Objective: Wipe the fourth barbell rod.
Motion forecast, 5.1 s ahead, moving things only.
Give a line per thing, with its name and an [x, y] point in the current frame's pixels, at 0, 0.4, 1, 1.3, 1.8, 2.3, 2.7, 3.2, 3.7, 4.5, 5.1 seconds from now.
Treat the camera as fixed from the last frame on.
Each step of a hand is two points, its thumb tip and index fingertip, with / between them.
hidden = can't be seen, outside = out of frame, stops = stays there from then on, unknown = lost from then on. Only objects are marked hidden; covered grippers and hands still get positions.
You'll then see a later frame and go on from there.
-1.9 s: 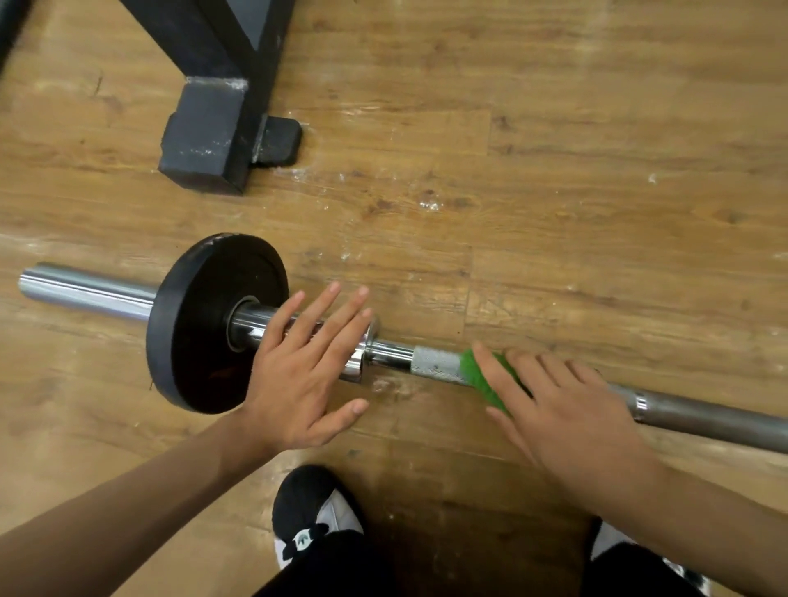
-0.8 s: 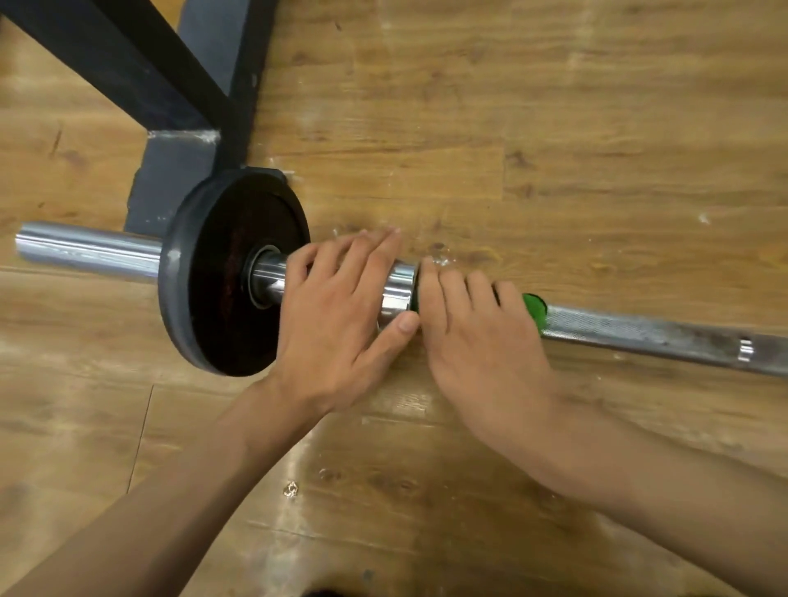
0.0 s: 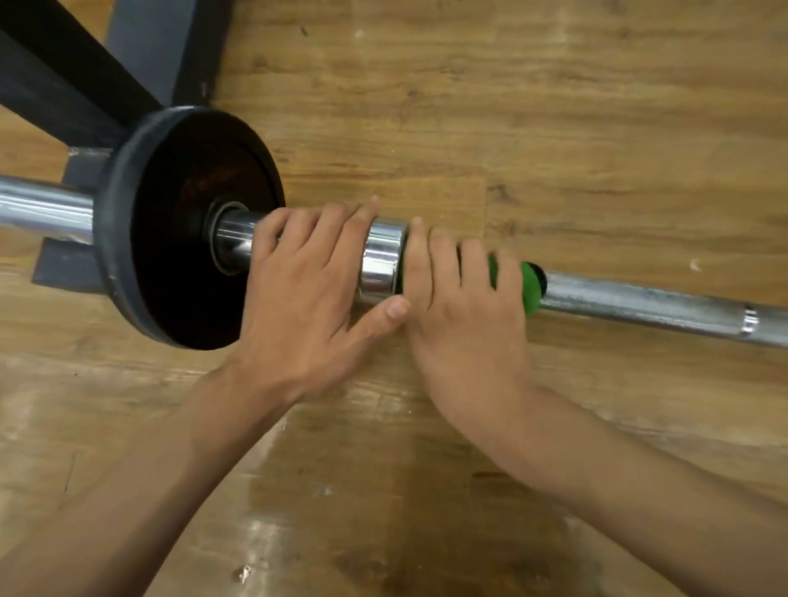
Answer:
green cloth: [523, 287] [501, 280] [488, 338] [489, 360] [457, 416] [481, 444] [673, 467] [513, 375] [510, 334] [507, 229] [467, 270]
steel barbell with black weight plate: [404, 263] [407, 266] [394, 327] [394, 356] [382, 412] [401, 426] [403, 421] [418, 364] [410, 320] [412, 212] [407, 256]
left hand: [412, 277]/[372, 206] [419, 287]/[367, 215] [411, 367]/[347, 271] [406, 414]/[341, 306] [371, 495]/[338, 362] [364, 488]/[339, 353] [378, 476]/[335, 349] [387, 396]/[365, 280] [410, 345]/[381, 258] [422, 219]/[386, 148] [423, 290]/[382, 204]
right hand: [430, 275]/[429, 218] [430, 294]/[456, 226] [414, 319]/[415, 312] [398, 366]/[417, 300] [389, 438]/[399, 373] [475, 489]/[487, 393] [590, 477]/[636, 413] [485, 409]/[489, 331] [432, 341]/[455, 272] [435, 232]/[445, 151] [424, 289]/[444, 223]

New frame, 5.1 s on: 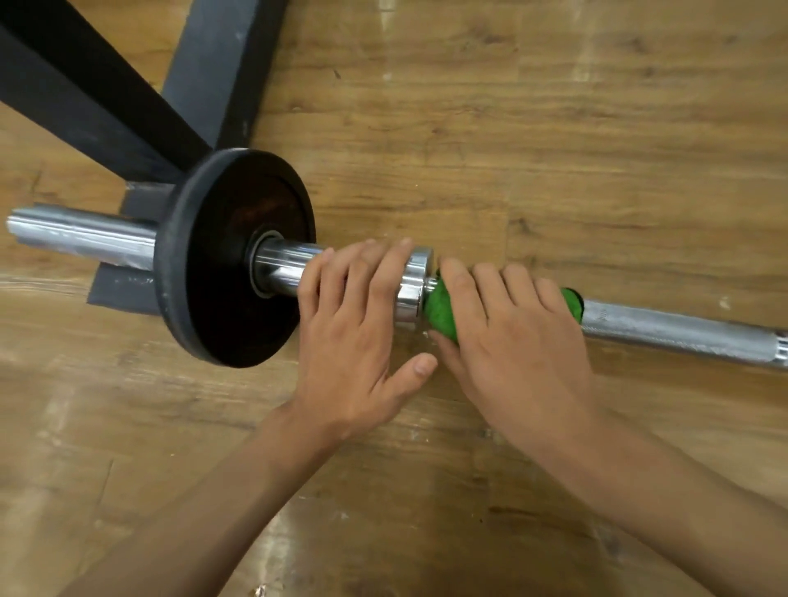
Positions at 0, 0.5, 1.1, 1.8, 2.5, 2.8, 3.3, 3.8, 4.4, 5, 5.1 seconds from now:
green cloth: [486, 304] [529, 403] [534, 479] [594, 590] [561, 541] [668, 596] [497, 543] [429, 563] [350, 513] [361, 476] [334, 481]
steel barbell with black weight plate: [428, 291] [432, 383] [425, 463] [414, 537] [414, 511] [417, 502] [417, 501] [388, 538] [294, 516] [319, 505] [291, 503]
left hand: [442, 327]/[406, 240] [412, 442]/[391, 328] [429, 499]/[403, 409] outside/[389, 464] [416, 562]/[388, 451] [414, 543]/[390, 444] [411, 549]/[394, 438] outside/[339, 460] [207, 528]/[142, 371] [196, 536]/[171, 368] [196, 541]/[176, 383]
right hand: [444, 321]/[465, 259] [514, 432]/[540, 367] [526, 525]/[543, 423] outside/[585, 537] [493, 556]/[504, 486] [645, 573]/[651, 506] [478, 537]/[491, 468] [397, 521]/[405, 436] [307, 531]/[342, 456] [301, 525]/[331, 450] [302, 487]/[331, 447]

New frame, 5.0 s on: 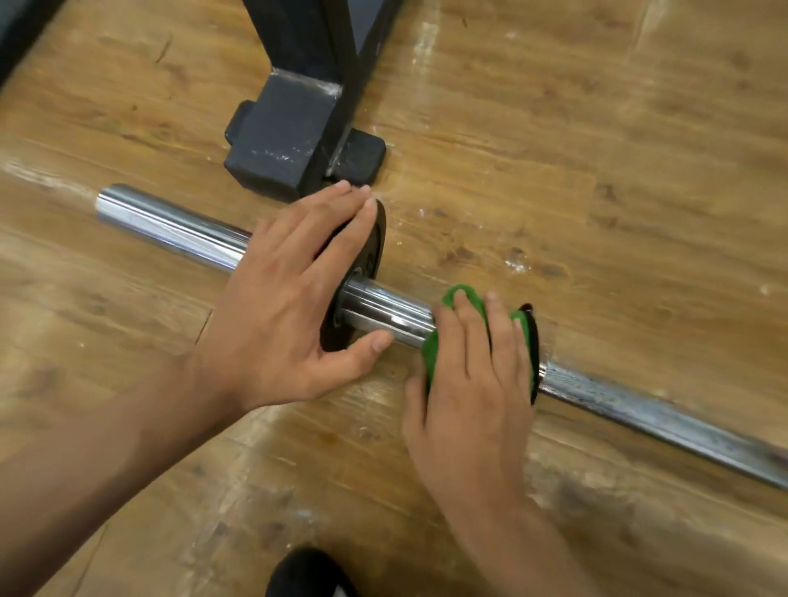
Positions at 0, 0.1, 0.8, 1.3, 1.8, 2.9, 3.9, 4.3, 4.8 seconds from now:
green cloth: [474, 335] [448, 337] [462, 332] [457, 308] [450, 332] [420, 367] [399, 437] [398, 430] [413, 395]
steel barbell with black weight plate: [456, 336] [429, 333] [429, 329] [422, 324] [429, 325] [397, 385] [384, 437] [392, 430] [401, 393]
left hand: [397, 313]/[366, 202] [387, 322]/[367, 215] [387, 316]/[363, 196] [386, 311]/[354, 203] [388, 302]/[359, 217] [350, 359]/[339, 294] [338, 358]/[343, 314] [332, 360]/[321, 309] [352, 338]/[334, 261]
right hand: [422, 359]/[445, 316] [429, 331]/[442, 316] [445, 312]/[449, 323] [449, 275]/[459, 258] [439, 323]/[442, 315] [418, 326]/[426, 324] [400, 369]/[405, 398] [413, 370]/[404, 384] [445, 344]/[434, 326]

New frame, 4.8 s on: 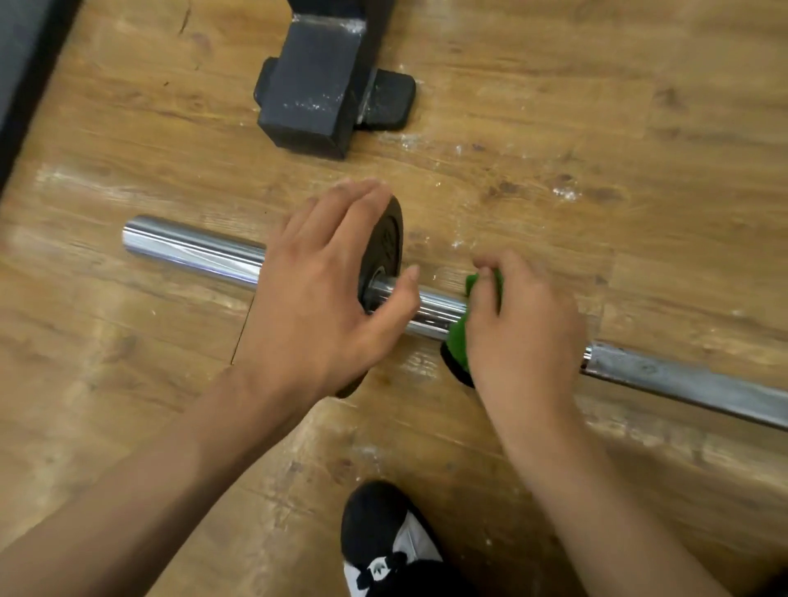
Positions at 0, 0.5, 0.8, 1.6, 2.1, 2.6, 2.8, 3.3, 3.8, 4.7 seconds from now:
green cloth: [468, 326] [458, 277] [480, 261] [435, 226] [431, 232] [437, 297] [435, 281] [432, 242] [438, 251] [370, 381]
steel barbell with black weight plate: [458, 320] [508, 292] [503, 284] [510, 268] [505, 269] [501, 272] [507, 276] [518, 239] [512, 222] [495, 353]
left hand: [408, 262]/[382, 189] [384, 237]/[370, 166] [376, 217]/[373, 156] [382, 188]/[384, 133] [371, 196]/[382, 140] [379, 212]/[382, 151] [380, 210]/[383, 151] [396, 186]/[390, 106] [426, 167]/[412, 83] [369, 320]/[345, 236]
right hand: [499, 270]/[485, 257] [423, 285]/[434, 238] [391, 262]/[408, 218] [447, 262]/[449, 237] [391, 258]/[417, 202] [470, 243]/[476, 274] [395, 242]/[411, 222] [446, 212]/[462, 211] [453, 194]/[459, 200] [367, 322]/[366, 315]

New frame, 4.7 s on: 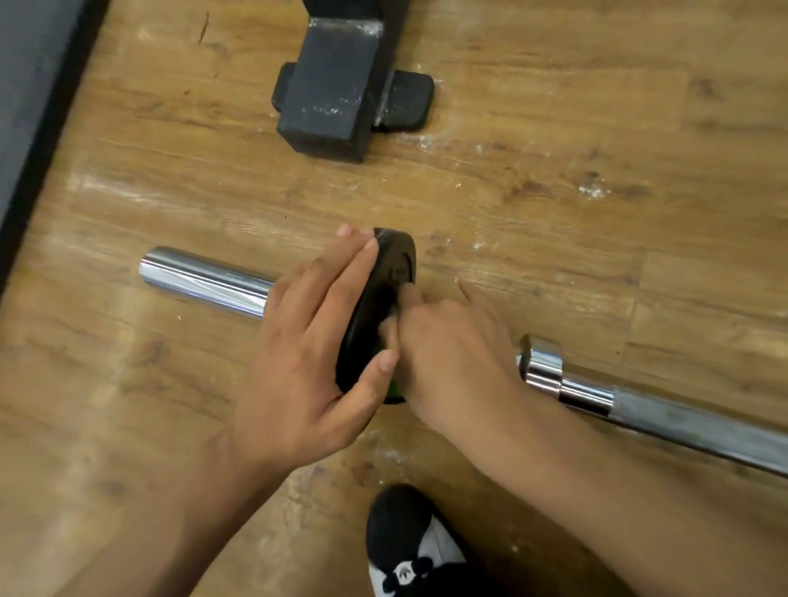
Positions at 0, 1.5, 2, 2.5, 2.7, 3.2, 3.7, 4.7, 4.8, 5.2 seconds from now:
green cloth: [394, 389] [352, 470] [392, 485] [441, 448] [417, 363] [420, 327] [464, 305] [399, 160] [283, 152] [290, 221]
steel barbell with black weight plate: [523, 363] [489, 470] [376, 445] [490, 434] [508, 423] [526, 353] [531, 321] [543, 274] stops
left hand: [394, 331]/[368, 245] [364, 479]/[340, 391] [359, 484]/[348, 388] [377, 334]/[384, 286] [373, 432]/[351, 331] [384, 295]/[369, 215] [397, 266]/[379, 193] [278, 176]/[289, 113] [154, 168]/[187, 110] [255, 239]/[247, 171]
right hand: [390, 330]/[388, 322] [341, 504]/[366, 401] [375, 501]/[403, 446] [470, 453]/[479, 381] [421, 412]/[420, 356] [451, 350]/[430, 266] [500, 361]/[482, 257] [348, 176]/[410, 42] [211, 173]/[287, 44] [290, 214]/[295, 167]

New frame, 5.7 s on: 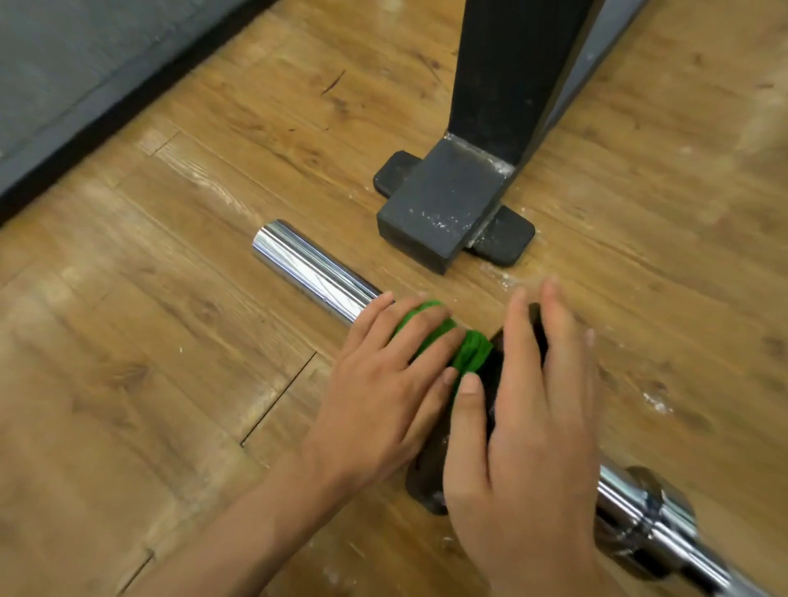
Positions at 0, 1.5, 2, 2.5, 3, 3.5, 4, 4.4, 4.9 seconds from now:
green cloth: [443, 341] [388, 386] [397, 399] [405, 413] [408, 382] [387, 366] [361, 469] [353, 492] [312, 518]
steel barbell with black weight plate: [616, 495] [554, 530] [536, 557] [547, 531] [541, 494] [524, 475] [417, 474] [430, 534] [400, 545]
left hand: [450, 362]/[458, 325] [396, 397]/[399, 375] unknown
right hand: [474, 369]/[524, 291] [406, 455]/[421, 356] [380, 505]/[369, 415] [398, 464]/[396, 382] [424, 426]/[437, 328] [433, 395]/[445, 298] [331, 578]/[419, 391] outside/[369, 460] outside/[340, 484]

